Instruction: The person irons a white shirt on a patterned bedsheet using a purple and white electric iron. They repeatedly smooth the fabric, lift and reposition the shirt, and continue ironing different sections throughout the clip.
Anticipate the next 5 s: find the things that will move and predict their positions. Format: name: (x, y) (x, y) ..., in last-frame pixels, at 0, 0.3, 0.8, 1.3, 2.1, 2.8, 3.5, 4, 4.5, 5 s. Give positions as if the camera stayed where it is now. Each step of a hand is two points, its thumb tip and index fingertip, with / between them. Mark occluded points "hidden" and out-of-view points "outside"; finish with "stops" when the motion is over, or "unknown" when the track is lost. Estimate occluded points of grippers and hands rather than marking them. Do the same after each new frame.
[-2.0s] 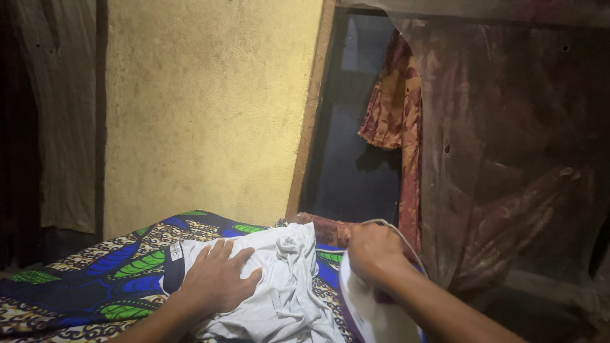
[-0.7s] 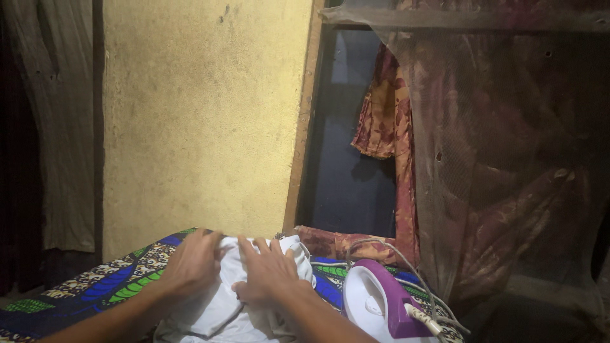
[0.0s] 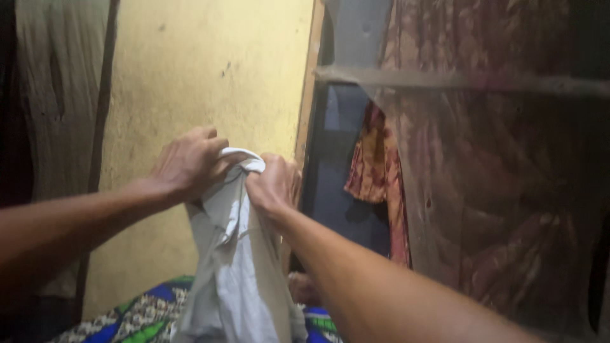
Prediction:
white shirt with navy collar: (238, 257) (247, 210) (234, 201) (262, 191) (256, 195) (241, 189) (260, 170) (252, 205) (250, 197) (249, 198)
left hand: (236, 162)/(224, 154) (227, 108)/(220, 110) (245, 107)/(247, 96) (246, 191)/(237, 197) (247, 168)/(240, 183) (205, 124)/(212, 129) (173, 62)/(170, 64) (239, 145)/(245, 162) (260, 176)/(260, 179) (258, 178)/(260, 182)
right hand: (257, 172)/(255, 173) (267, 127)/(266, 123) (244, 119)/(245, 132) (290, 101)/(282, 117) (301, 125)/(290, 135) (274, 137)/(291, 132) (330, 120)/(341, 122) (295, 138)/(291, 154) (275, 141)/(275, 156) (265, 178)/(262, 163)

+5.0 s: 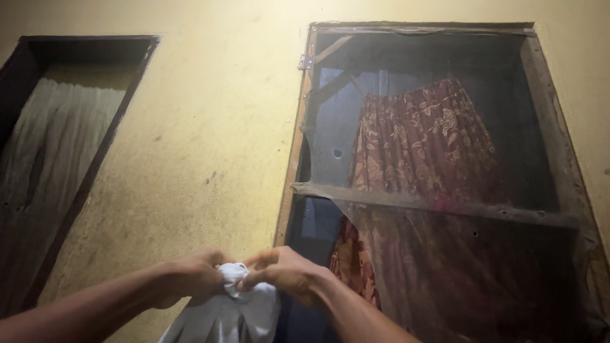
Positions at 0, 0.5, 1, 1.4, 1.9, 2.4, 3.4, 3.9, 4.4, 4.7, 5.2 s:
white shirt with navy collar: (229, 310) (244, 306) (242, 300) (238, 258) (252, 244) (262, 321) outside outside outside outside outside
left hand: (241, 287)/(242, 291) (233, 297)/(238, 288) (225, 276)/(220, 273) (246, 178)/(252, 183) (271, 123)/(274, 121) (250, 261)/(258, 257) outside outside outside outside outside
right hand: (249, 289)/(246, 270) (258, 274)/(261, 279) (272, 249)/(275, 246) (304, 173)/(303, 169) (324, 107)/(324, 114) (296, 238)/(301, 237) outside outside outside outside outside

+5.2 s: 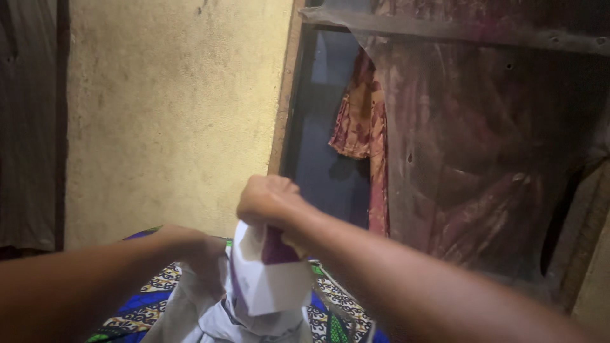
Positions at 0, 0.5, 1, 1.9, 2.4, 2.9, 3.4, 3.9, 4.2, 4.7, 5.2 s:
white shirt with navy collar: (219, 316) (210, 310) (204, 294) outside (208, 342) (194, 324) (204, 322) (198, 320) (208, 326) (201, 319) (202, 323)
purple and white electric iron: (270, 267) (270, 301) (261, 294) (275, 302) (264, 306) (259, 312) (257, 301) (257, 311) (258, 306) (259, 324) (259, 315)
left hand: (214, 299)/(201, 274) (211, 314)/(212, 256) (213, 312)/(210, 283) (208, 322)/(201, 292) (203, 323)/(193, 295) (203, 323)/(189, 295) (202, 326)/(184, 298) (203, 325)/(183, 296) (201, 328)/(186, 293) (203, 330)/(185, 298) (200, 331)/(182, 299)
right hand: (253, 216)/(261, 208) (243, 251)/(256, 242) (246, 250)/(261, 241) (265, 249)/(266, 251) (255, 256)/(270, 239) (258, 259)/(254, 244) (252, 256)/(258, 243) (258, 272)/(263, 257) (256, 263)/(261, 248) (259, 282)/(268, 266) (262, 267)/(262, 253)

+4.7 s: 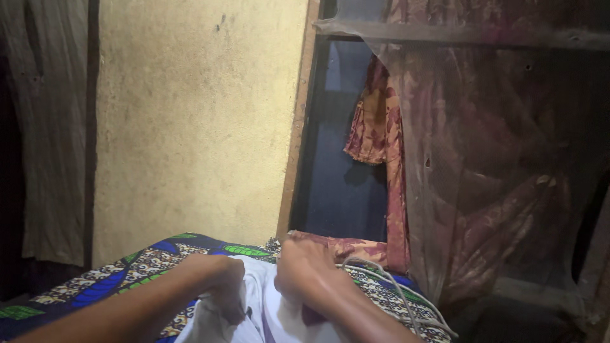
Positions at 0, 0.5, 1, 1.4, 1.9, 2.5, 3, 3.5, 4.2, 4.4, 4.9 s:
white shirt with navy collar: (234, 316) (235, 321) (239, 315) (248, 309) (257, 318) (265, 311) (275, 315) (267, 301) (239, 310) (266, 299) (273, 267)
purple and white electric iron: (297, 314) (298, 308) (297, 310) (312, 313) (335, 316) (356, 319) (382, 315) stops
left hand: (236, 327)/(218, 297) (233, 327)/(215, 297) (234, 327)/(217, 299) (234, 328)/(218, 296) (232, 328)/(214, 297) (232, 327)/(216, 298) (242, 320)/(254, 280) outside/(274, 321) (283, 235)/(281, 282) (285, 229)/(277, 262) (271, 241)/(267, 239)
right hand: (289, 282)/(296, 268) (290, 268)/(289, 256) (289, 264)/(293, 256) (301, 254)/(298, 250) (327, 272)/(330, 259) (359, 289)/(360, 272) (339, 314)/(325, 294) outside (265, 304)/(265, 322) (272, 253)/(268, 275) (280, 206)/(275, 231)

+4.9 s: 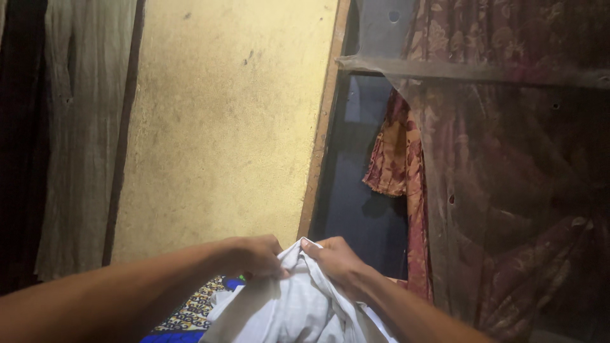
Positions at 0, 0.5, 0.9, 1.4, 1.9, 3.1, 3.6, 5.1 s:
white shirt with navy collar: (291, 305) (288, 304) (281, 312) (296, 318) (302, 338) (266, 321) (264, 329) (213, 297)
left hand: (289, 276)/(286, 274) (271, 264)/(257, 267) (272, 284)/(265, 274) (291, 308)/(282, 298) (303, 339)/(285, 320) (259, 311)/(253, 299) outside/(264, 302) (159, 330)/(186, 279)
right hand: (301, 240)/(294, 266) (314, 296)/(328, 276) (303, 303)/(309, 296) outside outside outside/(281, 310) outside/(288, 315) outside/(211, 290)

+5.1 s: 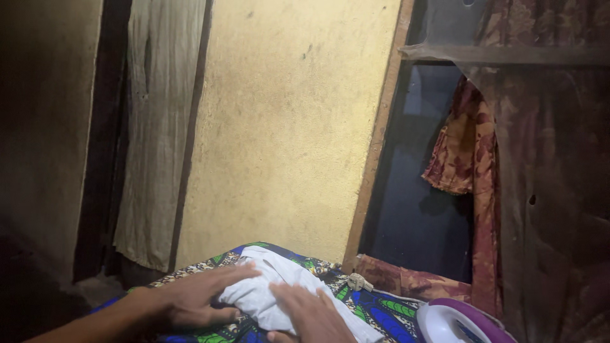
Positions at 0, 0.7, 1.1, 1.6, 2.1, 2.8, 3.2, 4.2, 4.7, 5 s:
white shirt with navy collar: (281, 291) (276, 279) (313, 240) (378, 255) (358, 213) (308, 293) (327, 317) (331, 311) stops
purple and white electric iron: (459, 326) (459, 326) (459, 326) (459, 326) (459, 326) (459, 326) (459, 326) outside outside outside
left hand: (235, 316)/(255, 270) (266, 279)/(274, 259) (302, 219)/(300, 217) (333, 207)/(360, 220) (353, 218)/(348, 205) (350, 339)/(349, 317) (359, 323)/(348, 290) (448, 315)/(443, 298) (439, 316)/(438, 307) (412, 260)/(393, 266)
right hand: (271, 337)/(278, 283) (300, 290)/(289, 267) (318, 219)/(339, 213) (339, 219)/(360, 216) (398, 199)/(347, 207) (344, 272)/(340, 287) (366, 275)/(386, 286) outside/(443, 327) (438, 341)/(444, 339) (437, 327)/(437, 316)

